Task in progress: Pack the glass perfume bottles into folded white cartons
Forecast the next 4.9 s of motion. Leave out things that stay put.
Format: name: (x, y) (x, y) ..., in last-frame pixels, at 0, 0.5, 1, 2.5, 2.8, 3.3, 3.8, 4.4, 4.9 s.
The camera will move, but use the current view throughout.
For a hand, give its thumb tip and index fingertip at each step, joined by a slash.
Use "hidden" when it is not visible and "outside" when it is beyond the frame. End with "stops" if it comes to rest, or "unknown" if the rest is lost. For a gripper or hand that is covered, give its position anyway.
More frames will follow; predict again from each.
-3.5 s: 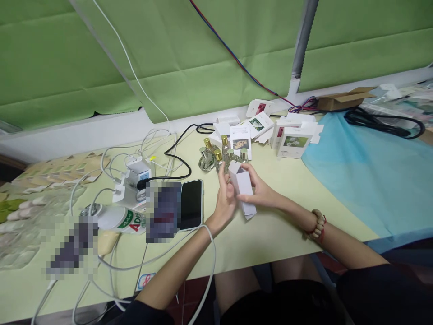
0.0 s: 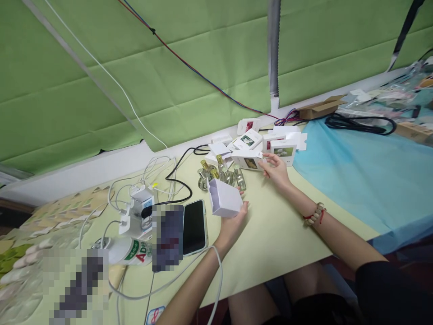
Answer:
plain white cardboard insert: (225, 199) hidden hidden (274, 244) (270, 242) (256, 236) (247, 221) (250, 233) (239, 218)
white printed perfume carton: (248, 161) (248, 160) (260, 159) (263, 180) (254, 187) (252, 183) (253, 183) (250, 185) (239, 183)
right hand: (258, 161)/(262, 156) (255, 169)/(256, 172) (264, 158)/(265, 150) (273, 164)/(273, 158) (264, 183)/(247, 172) (248, 175)/(244, 164) (248, 176)/(241, 176) (254, 169)/(261, 178) (253, 181)/(259, 173)

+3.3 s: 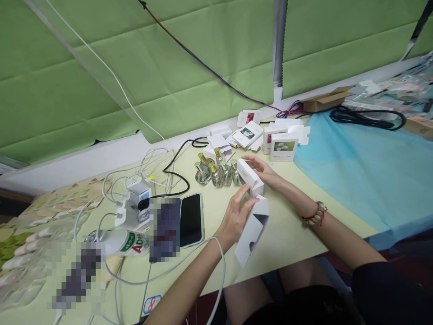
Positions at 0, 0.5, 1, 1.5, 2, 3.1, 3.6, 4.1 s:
plain white cardboard insert: (252, 231) (243, 217) (245, 228) (235, 214) (238, 209) (265, 172) (269, 167) (277, 182)
white printed perfume carton: (250, 178) (250, 178) (248, 180) (236, 178) (228, 176) (235, 183) (243, 183) (249, 185)
left hand: (254, 217)/(258, 200) (254, 223)/(251, 195) (255, 223)/(252, 199) (248, 212)/(242, 190) (250, 206)/(240, 188) (242, 195)/(235, 186) (247, 200)/(245, 191) (249, 203)/(252, 190)
right hand: (246, 170)/(242, 159) (246, 171)/(239, 170) (253, 163)/(259, 173) (250, 176)/(258, 168) (232, 230)/(235, 196) (275, 165)/(275, 151) (292, 150)/(276, 151) (292, 157)/(264, 157)

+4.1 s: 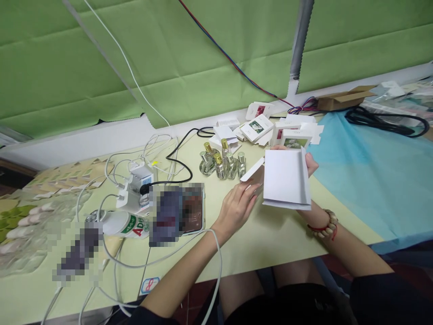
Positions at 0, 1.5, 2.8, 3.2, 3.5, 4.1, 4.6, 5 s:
plain white cardboard insert: (286, 179) (282, 167) (272, 166) (268, 167) (261, 171) hidden hidden hidden
white printed perfume carton: (255, 179) (254, 177) (247, 185) (251, 187) (251, 184) (242, 189) (241, 187) (241, 185)
left hand: (253, 197)/(258, 185) (253, 197)/(257, 191) (253, 202)/(256, 204) (254, 203)/(260, 205) (254, 203)/(257, 203) (234, 191)/(225, 183) (231, 185)/(223, 175) (233, 186)/(234, 182)
right hand: (306, 153)/(275, 151) (311, 149)/(293, 144) (290, 167)/(285, 145) (269, 183)/(274, 151) (250, 191)/(256, 163) (247, 180)/(253, 162) (243, 184)/(243, 173) (243, 187)/(246, 176)

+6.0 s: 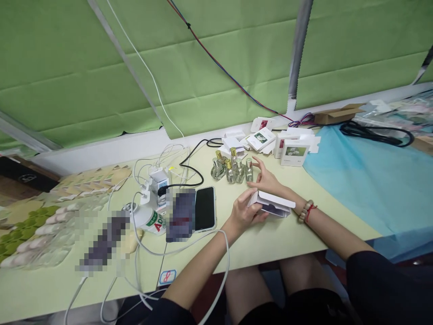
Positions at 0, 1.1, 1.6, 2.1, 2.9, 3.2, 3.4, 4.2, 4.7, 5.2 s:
white printed perfume carton: (272, 204) (258, 207) (252, 211) (257, 215) (266, 220) (265, 219) (264, 217) stops
glass perfume bottle with pale top: (249, 172) (258, 168) (257, 166) (252, 163) (251, 159) stops
left hand: (268, 215)/(260, 209) (248, 187)/(250, 194) (243, 180)/(262, 190) unknown
right hand: (249, 183)/(253, 157) (253, 170)/(255, 164) (256, 169)/(258, 158) (256, 174)/(253, 166) (238, 180)/(239, 156) (238, 178)/(234, 158) (235, 180)/(225, 165) (233, 179)/(227, 164) (233, 181)/(228, 164) (234, 184)/(226, 164)

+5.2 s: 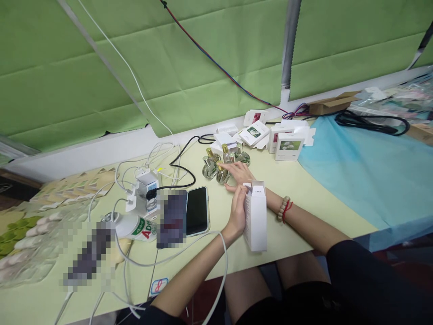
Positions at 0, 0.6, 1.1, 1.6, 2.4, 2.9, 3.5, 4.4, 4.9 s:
glass perfume bottle with gold cap: (223, 174) (225, 175) (225, 173) (228, 171) stops
right hand: (227, 184)/(217, 163) (225, 181)/(218, 166) (229, 179)/(220, 164) (233, 177)/(223, 161) (240, 166)/(244, 147) (240, 163)/(249, 144) (239, 162)/(241, 157) (241, 161)/(233, 158) (242, 159)/(236, 158)

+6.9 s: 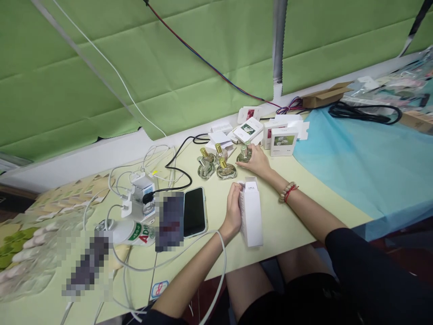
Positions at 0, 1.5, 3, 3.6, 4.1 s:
white printed perfume carton: (251, 213) (253, 214) (224, 183) (245, 198) (240, 193)
glass perfume bottle with pale top: (244, 154) (234, 150) stops
glass perfume bottle with gold cap: (226, 170) (226, 170) (239, 163) (236, 163) (234, 168)
left hand: (238, 185)/(241, 196) (239, 186)/(241, 197) (222, 176)/(216, 176) (241, 183)/(232, 180) (242, 189)/(233, 184)
right hand: (237, 163)/(246, 149) (246, 160)/(246, 150) (245, 152)/(240, 145) (241, 151)/(236, 136) (236, 160)/(233, 149)

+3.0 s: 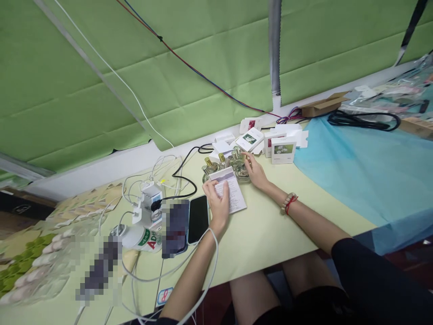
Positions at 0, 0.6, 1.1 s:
white printed perfume carton: (228, 190) (248, 205) (243, 200)
glass perfume bottle with gold cap: (242, 171) (238, 171) (235, 177)
left hand: (225, 184)/(220, 184) (243, 191)/(235, 187) (245, 196)/(236, 191)
right hand: (247, 160)/(243, 154) (242, 161)/(238, 147) (237, 169)/(235, 159)

